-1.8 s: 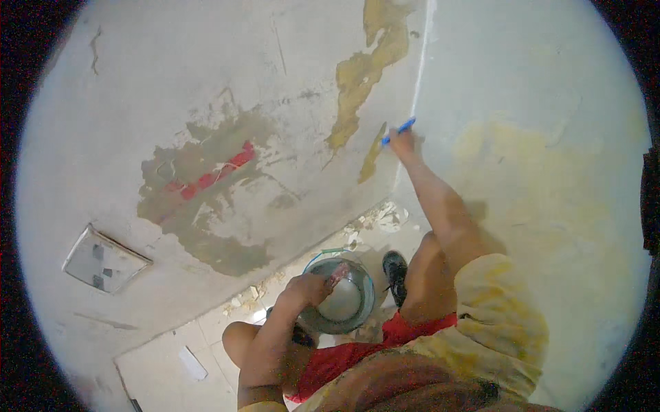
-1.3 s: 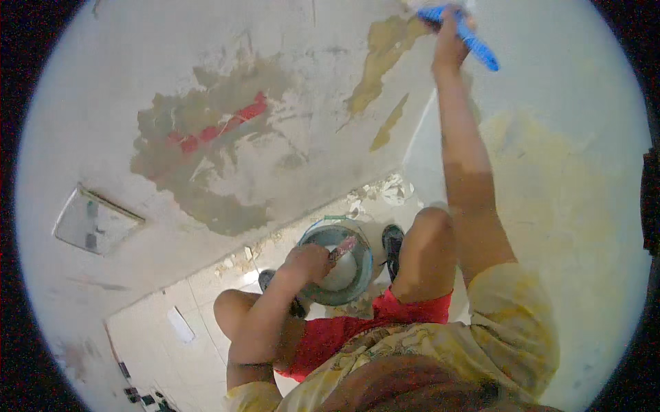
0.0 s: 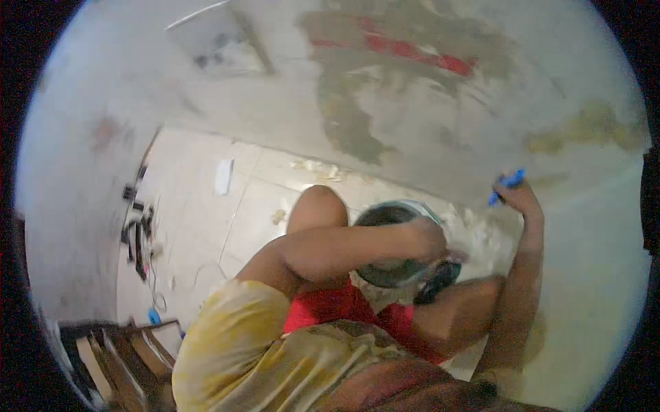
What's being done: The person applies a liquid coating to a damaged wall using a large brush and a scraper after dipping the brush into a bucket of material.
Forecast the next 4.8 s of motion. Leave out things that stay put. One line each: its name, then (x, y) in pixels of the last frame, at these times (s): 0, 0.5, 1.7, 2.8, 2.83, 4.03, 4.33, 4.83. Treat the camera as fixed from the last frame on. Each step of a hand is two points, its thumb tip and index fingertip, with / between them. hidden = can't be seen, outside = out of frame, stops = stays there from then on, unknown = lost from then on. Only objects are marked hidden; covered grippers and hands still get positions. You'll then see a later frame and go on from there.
blue-handled paintbrush: (505, 186) (513, 196) (503, 160) stops
rolled reddish sandpaper: (454, 255) (420, 242) (416, 243) (436, 224) (440, 207) (201, 149) (208, 145) (270, 74)
left hand: (428, 258)/(424, 253) (393, 244)/(389, 239) (392, 245)/(419, 245) (406, 231)/(419, 225) (411, 222)/(422, 214) (226, 164)/(241, 105) (229, 160)/(247, 104) (261, 81)/(284, 92)
right hand: (494, 185)/(501, 186) (503, 192)/(508, 188) (506, 150)/(500, 155) (506, 151)/(502, 158) stops

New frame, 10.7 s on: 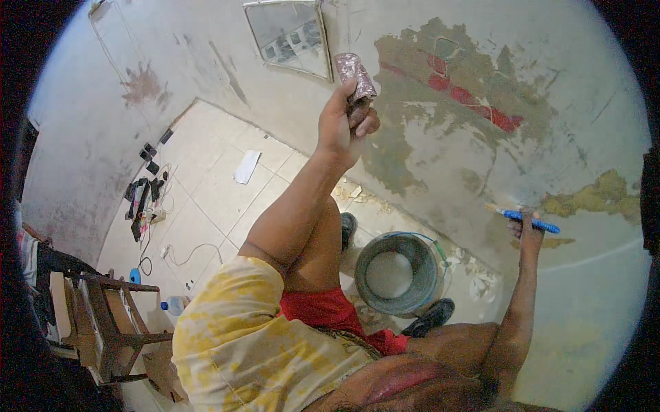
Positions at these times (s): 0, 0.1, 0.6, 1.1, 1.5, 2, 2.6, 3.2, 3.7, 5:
blue-handled paintbrush: (523, 218) (522, 218) (522, 218) (522, 218) (523, 218) (522, 217) (522, 215) (527, 223) (524, 222) (535, 205)
rolled reddish sandpaper: (355, 78) (354, 78) (356, 78) (356, 79) (358, 79) (357, 78) (476, 209) (450, 163) (389, 109) (412, 80)
left hand: (349, 80)/(357, 102) (349, 80)/(356, 102) (351, 79)/(359, 101) (350, 80)/(362, 97) (351, 80)/(363, 99) (349, 80)/(363, 98) (460, 196)/(457, 208) (448, 149)/(443, 168) (387, 108)/(389, 126) (417, 91)/(418, 106)
right hand: (525, 209)/(522, 214) (524, 208)/(521, 213) (524, 208)/(520, 213) (523, 207)/(519, 212) (523, 208)/(520, 212) (522, 208)/(519, 213) (523, 203)/(520, 212) (528, 214)/(524, 220) (527, 212)/(524, 219) (540, 205)/(540, 200)

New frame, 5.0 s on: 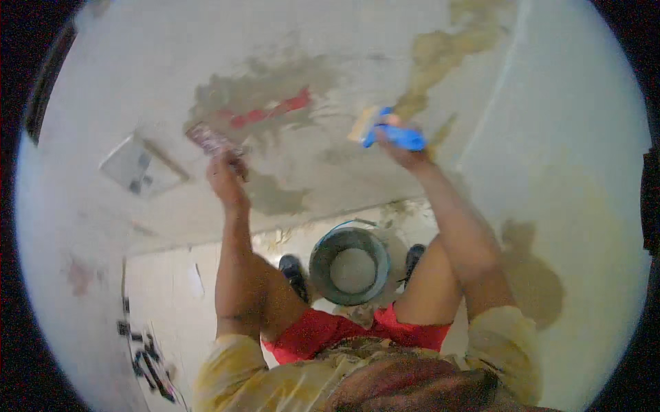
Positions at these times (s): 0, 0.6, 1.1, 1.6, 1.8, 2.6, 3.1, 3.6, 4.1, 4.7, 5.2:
blue-handled paintbrush: (384, 130) (394, 136) (403, 133) (404, 135) (403, 132) (392, 120) (399, 124) (399, 123) (401, 124) (395, 124) (387, 122)
rolled reddish sandpaper: (213, 143) (534, 223) (432, 85) (285, 115) (270, 145) (259, 156) (259, 156) (258, 157) (260, 155) hidden hidden
left hand: (221, 148)/(232, 156) (511, 245)/(502, 237) (411, 108)/(410, 111) (283, 116)/(294, 127) (274, 146)/(283, 158) (259, 159)/(269, 172) stops
right hand: (386, 125)/(385, 121) (387, 149)/(389, 134) (394, 135)/(396, 126) (395, 137)/(395, 124) (395, 132)/(395, 122) (390, 119)/(389, 105) (397, 121)/(395, 109) (397, 121)/(396, 108) (397, 122)/(397, 107) (387, 121)/(388, 108) (381, 120)/(380, 109)

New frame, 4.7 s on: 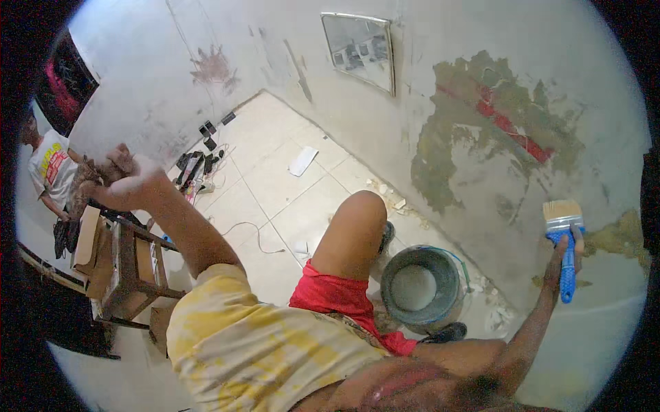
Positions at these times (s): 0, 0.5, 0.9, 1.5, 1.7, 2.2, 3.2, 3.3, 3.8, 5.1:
rolled reddish sandpaper: (81, 188) (69, 214) (71, 210) (265, 156) (305, 204) (243, 173) (318, 229) (320, 227) (320, 235) (314, 215)
left hand: (80, 186)/(82, 151) (69, 207)/(75, 177) (69, 214)/(80, 182) (274, 156)/(288, 160) (310, 204)/(318, 214) (247, 177)/(253, 182) (320, 243)/(320, 249) (323, 240)/(322, 247) (321, 250)/(317, 257) (318, 223)/(321, 232)

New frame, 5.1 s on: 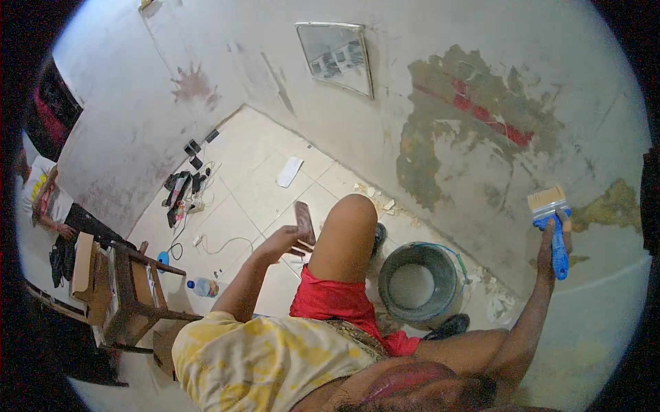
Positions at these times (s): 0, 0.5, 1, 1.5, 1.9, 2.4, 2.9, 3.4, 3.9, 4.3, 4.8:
blue-handled paintbrush: (554, 225) (549, 221) (553, 233) (545, 227) (537, 214) stops
rolled reddish sandpaper: (304, 222) (332, 91) (461, 208) (493, 238) (498, 237) (494, 229) stops
left hand: (308, 230)/(312, 239) (344, 99)/(352, 110) (455, 209)/(468, 202) (472, 231)/(485, 221) (477, 236)/(490, 223) (473, 230)/(485, 216) stops
right hand: (552, 221)/(558, 211) (547, 216)/(553, 206) (548, 230)/(555, 221) (542, 228)/(546, 216) (534, 212)/(539, 201) (538, 217)/(541, 207) stops

